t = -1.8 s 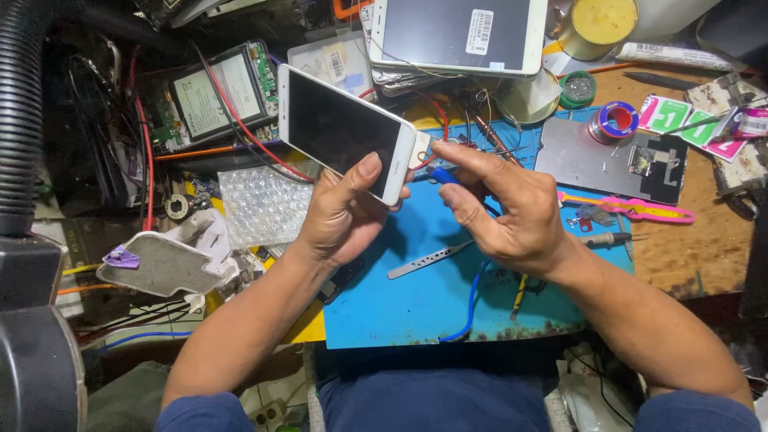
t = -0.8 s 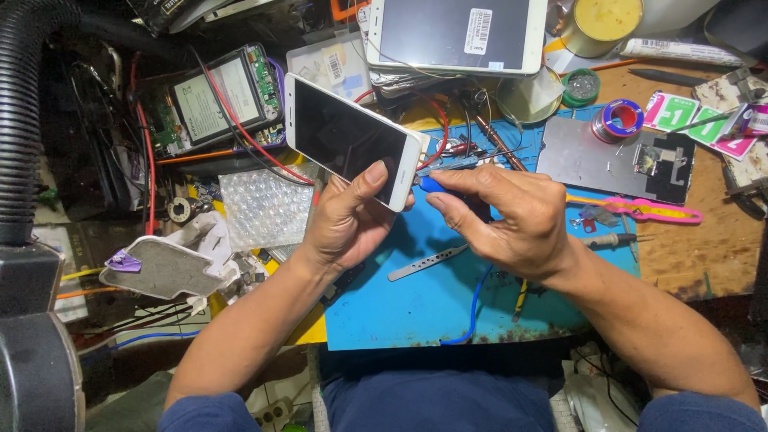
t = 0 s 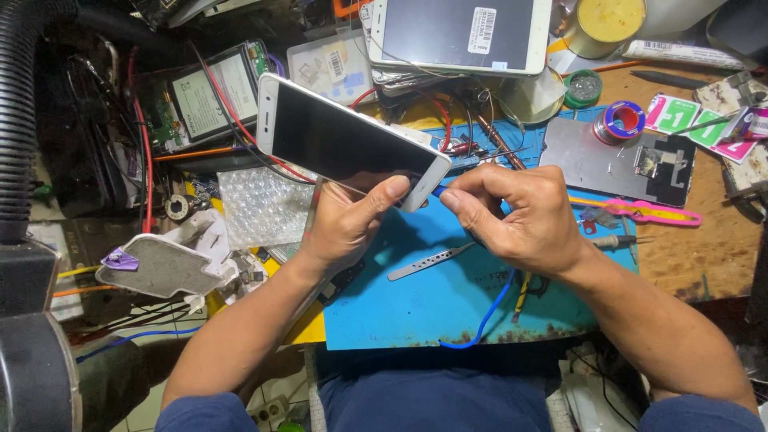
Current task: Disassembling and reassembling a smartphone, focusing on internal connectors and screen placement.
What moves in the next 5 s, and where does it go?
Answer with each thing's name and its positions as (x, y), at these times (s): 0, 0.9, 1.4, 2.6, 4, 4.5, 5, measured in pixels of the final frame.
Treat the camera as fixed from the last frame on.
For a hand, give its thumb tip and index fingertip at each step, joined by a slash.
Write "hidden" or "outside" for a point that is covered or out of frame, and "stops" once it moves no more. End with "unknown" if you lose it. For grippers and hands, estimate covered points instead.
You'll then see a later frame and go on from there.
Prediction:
white smartphone with open back: (352, 142) (365, 140) stops
left hand: (397, 189)/(400, 160) (408, 186)/(414, 169) (411, 186)/(418, 167) stops
right hand: (454, 191)/(444, 200) (438, 190)/(442, 195) stops

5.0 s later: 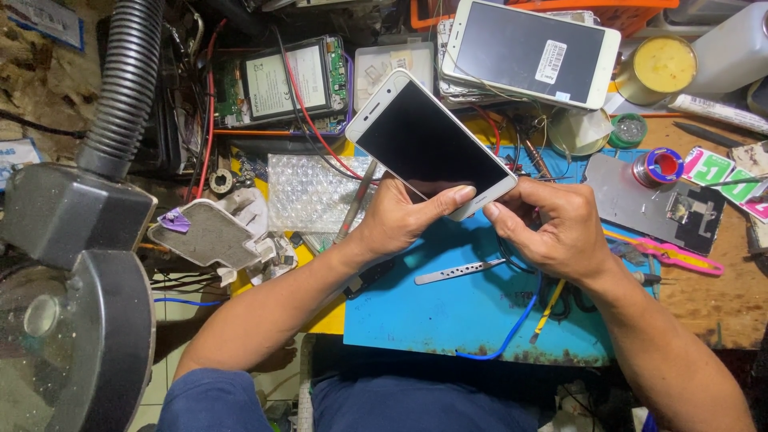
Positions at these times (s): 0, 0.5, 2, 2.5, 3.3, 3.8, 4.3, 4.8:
white smartphone with open back: (431, 144) (431, 144) (455, 169) (467, 153) (440, 188) (401, 166) (406, 167) (469, 219)
blue USB cable: (523, 318) (523, 318) (526, 316) (510, 317) (509, 322) (492, 315) (495, 319) (429, 336)
left hand: (466, 193)/(476, 175) (466, 195)/(476, 174) (483, 226)/(495, 205) (476, 201)/(484, 190) (478, 230)/(456, 188) (445, 192)/(431, 170) (446, 200)/(431, 173) (444, 279)/(474, 256)
right hand: (492, 205)/(493, 212) (493, 206)/(491, 212) (497, 207)/(493, 192) (495, 198)/(492, 187) (458, 235)/(468, 206) (459, 238)/(455, 218) (459, 242)/(455, 229) (488, 228)/(485, 152)

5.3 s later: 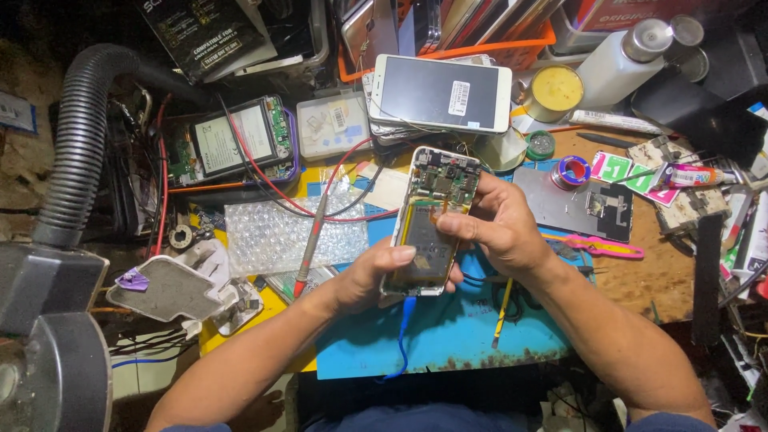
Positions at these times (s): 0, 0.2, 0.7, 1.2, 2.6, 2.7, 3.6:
white smartphone with open back: (432, 221) (433, 213) (438, 215) (443, 219) (407, 203) (405, 205) (416, 208)
blue USB cable: (402, 340) (402, 334) (401, 332) (406, 337) (427, 335) stops
left hand: (410, 259)/(453, 250) (430, 270)/(440, 246) (433, 258)/(445, 252) (435, 266)/(451, 256) (411, 234)/(426, 186) (420, 235)/(412, 168) (449, 267)/(406, 166)
right hand: (438, 217)/(441, 197) (432, 214)/(435, 181) (447, 195)/(441, 180) (452, 198)/(449, 186) (407, 267)/(414, 170) (401, 283)/(411, 171) (434, 232)/(422, 193)

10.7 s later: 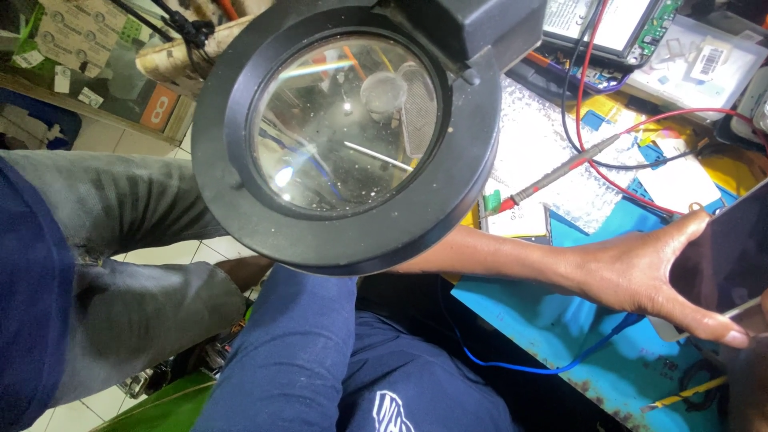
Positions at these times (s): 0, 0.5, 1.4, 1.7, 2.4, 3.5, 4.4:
white smartphone with open back: (727, 266) (726, 266) (725, 239) (756, 259) (743, 287) (749, 301) (748, 302)
blue USB cable: (554, 371) (553, 371) (592, 369) (620, 383) (600, 363) (605, 353) (605, 352)
left hand: (732, 340)/(713, 266) (731, 340)/(712, 266) (717, 333)/(686, 249) (748, 351)/(713, 260) (709, 352)/(756, 337) (707, 338)/(761, 362) (693, 343)/(751, 352)

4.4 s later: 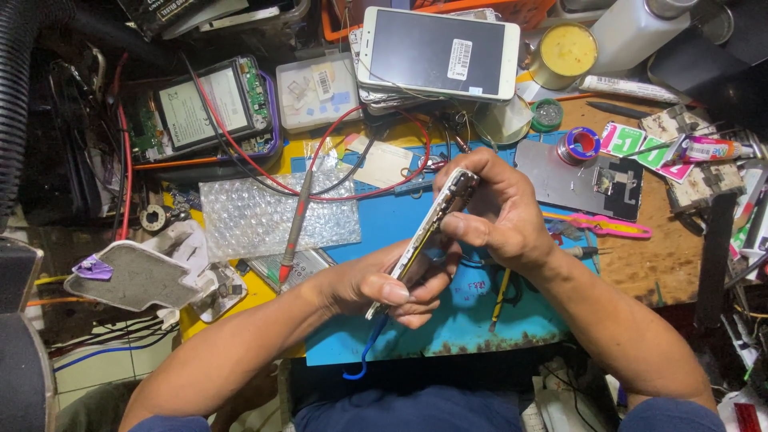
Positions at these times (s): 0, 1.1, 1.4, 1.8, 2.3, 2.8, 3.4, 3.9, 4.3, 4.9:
white smartphone with open back: (424, 240) (411, 185) (424, 183) (431, 189) (432, 189) (379, 142) (389, 135) (393, 141) (380, 148) (409, 220)
blue USB cable: (365, 354) (393, 338) (407, 327) (416, 329) (418, 327) (423, 308) (428, 299) (427, 307) (420, 311) (366, 340)
left hand: (402, 302)/(459, 265) (447, 245)/(408, 176) (427, 207)/(424, 181) (431, 217)/(435, 208) (432, 219)/(436, 209) (392, 186)/(395, 172) (382, 184)/(390, 167) (381, 188)/(392, 171) (413, 204)/(395, 164) (381, 271)/(432, 256)
right hand: (448, 221)/(448, 182) (439, 199)/(427, 168) (454, 172)/(439, 159) (459, 167)/(449, 157) (456, 166)/(447, 156) (425, 211)/(420, 185) (430, 207)/(431, 191) (436, 199)/(432, 183) (420, 222)/(420, 193) (438, 198)/(440, 144)

